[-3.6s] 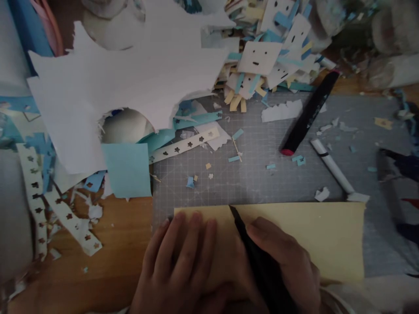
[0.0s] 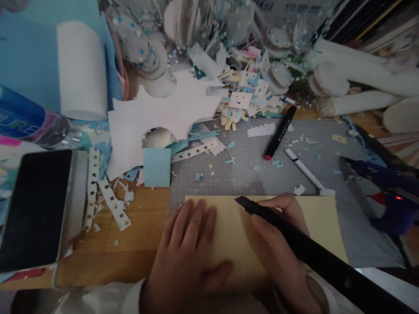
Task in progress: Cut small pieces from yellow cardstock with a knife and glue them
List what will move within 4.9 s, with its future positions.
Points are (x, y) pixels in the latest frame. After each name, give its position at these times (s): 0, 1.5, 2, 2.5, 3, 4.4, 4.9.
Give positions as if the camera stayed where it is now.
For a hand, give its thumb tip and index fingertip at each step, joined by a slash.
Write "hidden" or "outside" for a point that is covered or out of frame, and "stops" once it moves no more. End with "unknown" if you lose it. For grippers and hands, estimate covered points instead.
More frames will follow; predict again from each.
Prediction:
black utility knife: (314, 256) (286, 227) (284, 230) (283, 227) (283, 228) (286, 227) (276, 227)
left hand: (235, 259)/(214, 211) (203, 262)/(204, 239) (204, 260)/(204, 237) stops

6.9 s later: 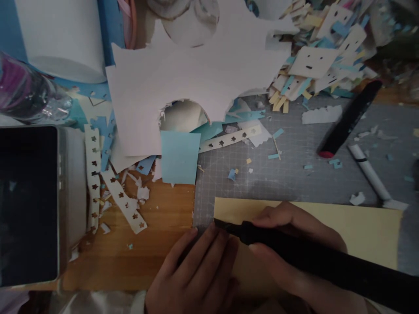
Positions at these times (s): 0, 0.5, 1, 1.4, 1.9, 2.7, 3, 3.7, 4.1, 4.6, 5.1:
black utility knife: (321, 259) (323, 261) (326, 262) (335, 262) (346, 259) (382, 260) (389, 260) (398, 257) (406, 257) outside hidden
left hand: (237, 275)/(235, 246) (236, 274)/(235, 244) (236, 273)/(235, 245) (237, 273)/(235, 242) (235, 268)/(235, 242) (234, 268)/(235, 243) (234, 268)/(235, 245) (234, 268)/(234, 243) (230, 269)/(234, 244) (227, 272)/(237, 243) (256, 244)/(255, 212)
right hand: (251, 237)/(261, 233) (251, 241)/(263, 239) (254, 237)/(267, 238) (261, 243)/(273, 241) (270, 245)/(282, 239) (290, 243)/(303, 236) (297, 239)/(309, 236) (309, 234)/(318, 235) (316, 236)/(326, 236) outside unknown

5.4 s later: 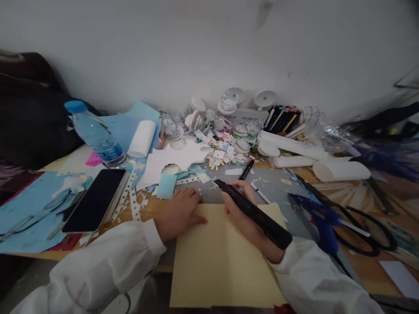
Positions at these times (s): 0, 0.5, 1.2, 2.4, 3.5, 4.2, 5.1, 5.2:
black utility knife: (254, 214) (255, 218) (258, 222) (258, 229) (257, 226) (273, 225) (278, 271) (277, 271)
small yellow cardstock strip: hidden hidden (202, 206) (203, 206) (199, 205) (208, 209) (218, 262) (214, 250)
left hand: (206, 218)/(202, 205) (206, 206)/(200, 208) (208, 205)/(199, 208) (207, 205)/(199, 208) (205, 205)/(197, 207) (216, 218)/(215, 204) (220, 265)/(222, 250) (218, 250)/(215, 241)
right hand: (225, 192)/(230, 186) (221, 201)/(226, 198) (223, 208)/(227, 202) (219, 217)/(220, 211) (220, 217)/(224, 213) (226, 212)/(233, 192) (226, 242)/(237, 220) (233, 237)/(244, 219)

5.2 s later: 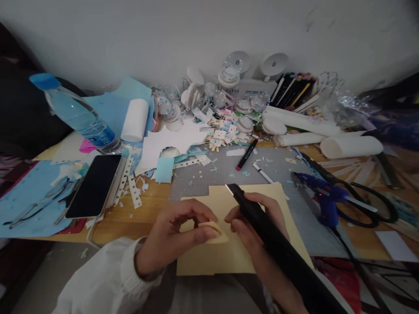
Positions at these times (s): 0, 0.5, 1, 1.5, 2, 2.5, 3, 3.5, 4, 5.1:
black utility knife: (280, 250) (287, 238) (318, 224) (262, 188) (250, 198) (247, 198) (256, 191) (257, 183) (247, 180) (248, 208)
large yellow cardstock sheet: (239, 228) (239, 228) (217, 224) stops
small yellow cardstock strip: (215, 232) (231, 218) (250, 202) (210, 184) (211, 189) (211, 186) (213, 189) (212, 193) (215, 200) (214, 197)
left hand: (219, 233)/(215, 223) (212, 234)/(211, 200) (185, 224)/(191, 216) (216, 180)/(213, 192) (215, 186)/(213, 196) (210, 178)/(217, 192) (212, 188)/(216, 191) (211, 189)/(205, 200) (214, 191)/(214, 207) (211, 196)/(210, 200)
right hand: (234, 218)/(246, 201) (247, 216)/(264, 200) (265, 197)/(282, 178) (224, 177)/(232, 160) (219, 193)/(229, 170) (214, 192)/(224, 169) (223, 178)/(225, 169) (223, 184)/(223, 170) (221, 189)/(221, 174) (217, 196)/(220, 178)

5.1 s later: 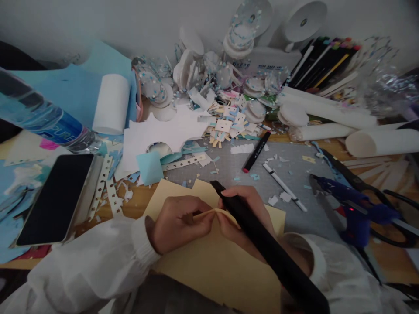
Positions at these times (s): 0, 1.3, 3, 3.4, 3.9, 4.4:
black utility knife: (267, 246) (276, 228) (397, 272) (370, 289) (335, 296) (306, 301)
large yellow cardstock sheet: (213, 246) (213, 246) (213, 246) (213, 246) (216, 252) (216, 255)
small yellow cardstock strip: (215, 212) (220, 209) (212, 180) (221, 170) stops
left hand: (212, 216)/(211, 220) (216, 209)/(216, 225) (219, 182)/(218, 174) (217, 181)/(220, 161) (193, 288)/(209, 248) (202, 290)/(210, 259)
right hand: (219, 217)/(225, 196) (223, 218)/(229, 196) (326, 215)/(320, 197) (341, 264)/(337, 250) unknown

